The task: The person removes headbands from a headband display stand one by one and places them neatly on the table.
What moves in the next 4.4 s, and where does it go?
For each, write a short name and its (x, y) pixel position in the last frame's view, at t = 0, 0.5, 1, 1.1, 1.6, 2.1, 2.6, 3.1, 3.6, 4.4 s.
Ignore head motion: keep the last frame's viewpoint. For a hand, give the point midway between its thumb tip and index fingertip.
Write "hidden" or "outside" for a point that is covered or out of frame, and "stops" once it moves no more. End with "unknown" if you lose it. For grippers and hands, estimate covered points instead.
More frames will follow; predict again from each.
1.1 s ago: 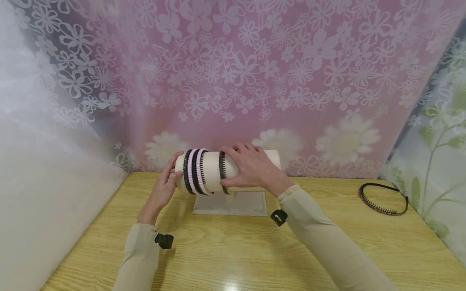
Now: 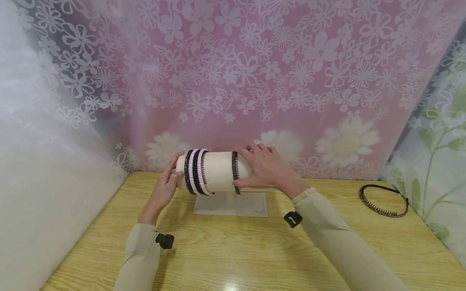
dark toothed headband: (235, 171) (240, 171) (245, 171) (246, 171) (252, 171) (257, 171) (263, 170) (267, 170) (272, 170) (274, 170)
right hand: (237, 166) (242, 166) (247, 165) (248, 165) (253, 165) (258, 165) (265, 165) (269, 165) (274, 166) (276, 167)

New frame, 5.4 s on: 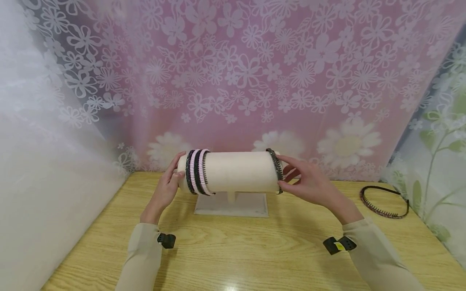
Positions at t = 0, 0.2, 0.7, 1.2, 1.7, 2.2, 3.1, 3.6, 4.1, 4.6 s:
dark toothed headband: (278, 169) (279, 168) (278, 167) (280, 165) (282, 164) (285, 163) (297, 168) (303, 175) (308, 179) (312, 184)
right hand: (281, 170) (283, 171) (284, 173) (286, 174) (291, 173) (293, 172) (306, 179) (313, 185) (318, 190) (321, 194)

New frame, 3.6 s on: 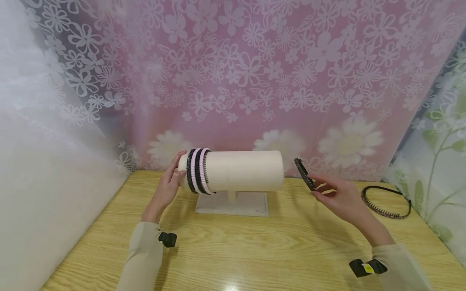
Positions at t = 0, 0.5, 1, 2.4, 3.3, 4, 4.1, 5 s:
dark toothed headband: (304, 175) (309, 179) (312, 183) (325, 192) (331, 195) stops
right hand: (314, 184) (319, 189) (322, 194) (332, 201) (336, 205) stops

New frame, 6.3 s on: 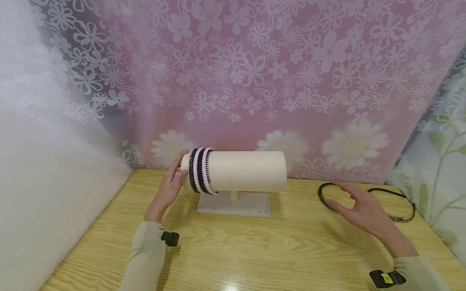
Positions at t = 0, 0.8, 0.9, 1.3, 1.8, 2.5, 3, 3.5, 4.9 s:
right hand: (333, 191) (325, 184) (324, 183) (318, 177) (308, 173) (295, 169) (284, 166) (273, 164) (242, 161)

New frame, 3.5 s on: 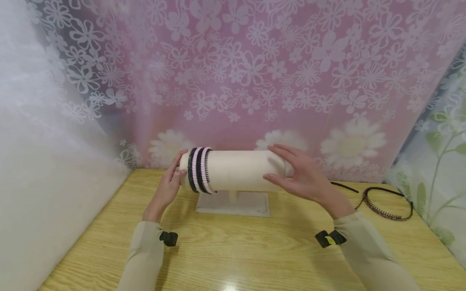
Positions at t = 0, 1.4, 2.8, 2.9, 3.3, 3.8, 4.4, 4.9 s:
right hand: (272, 164) (241, 161) (216, 159) (215, 159) (211, 160) stops

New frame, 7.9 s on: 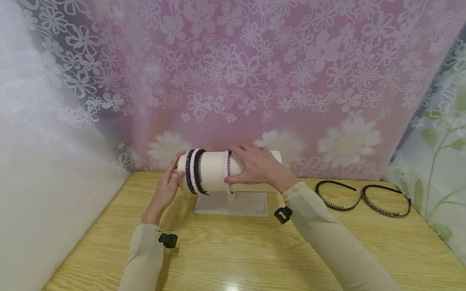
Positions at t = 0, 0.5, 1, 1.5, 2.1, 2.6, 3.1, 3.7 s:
pink toothed headband: (226, 171) (231, 171) (235, 170) (239, 171) (244, 170) (248, 171) (252, 170) (257, 170)
right hand: (231, 163) (235, 163) (238, 164) (243, 163) (247, 163) (251, 163) (256, 163) (261, 163)

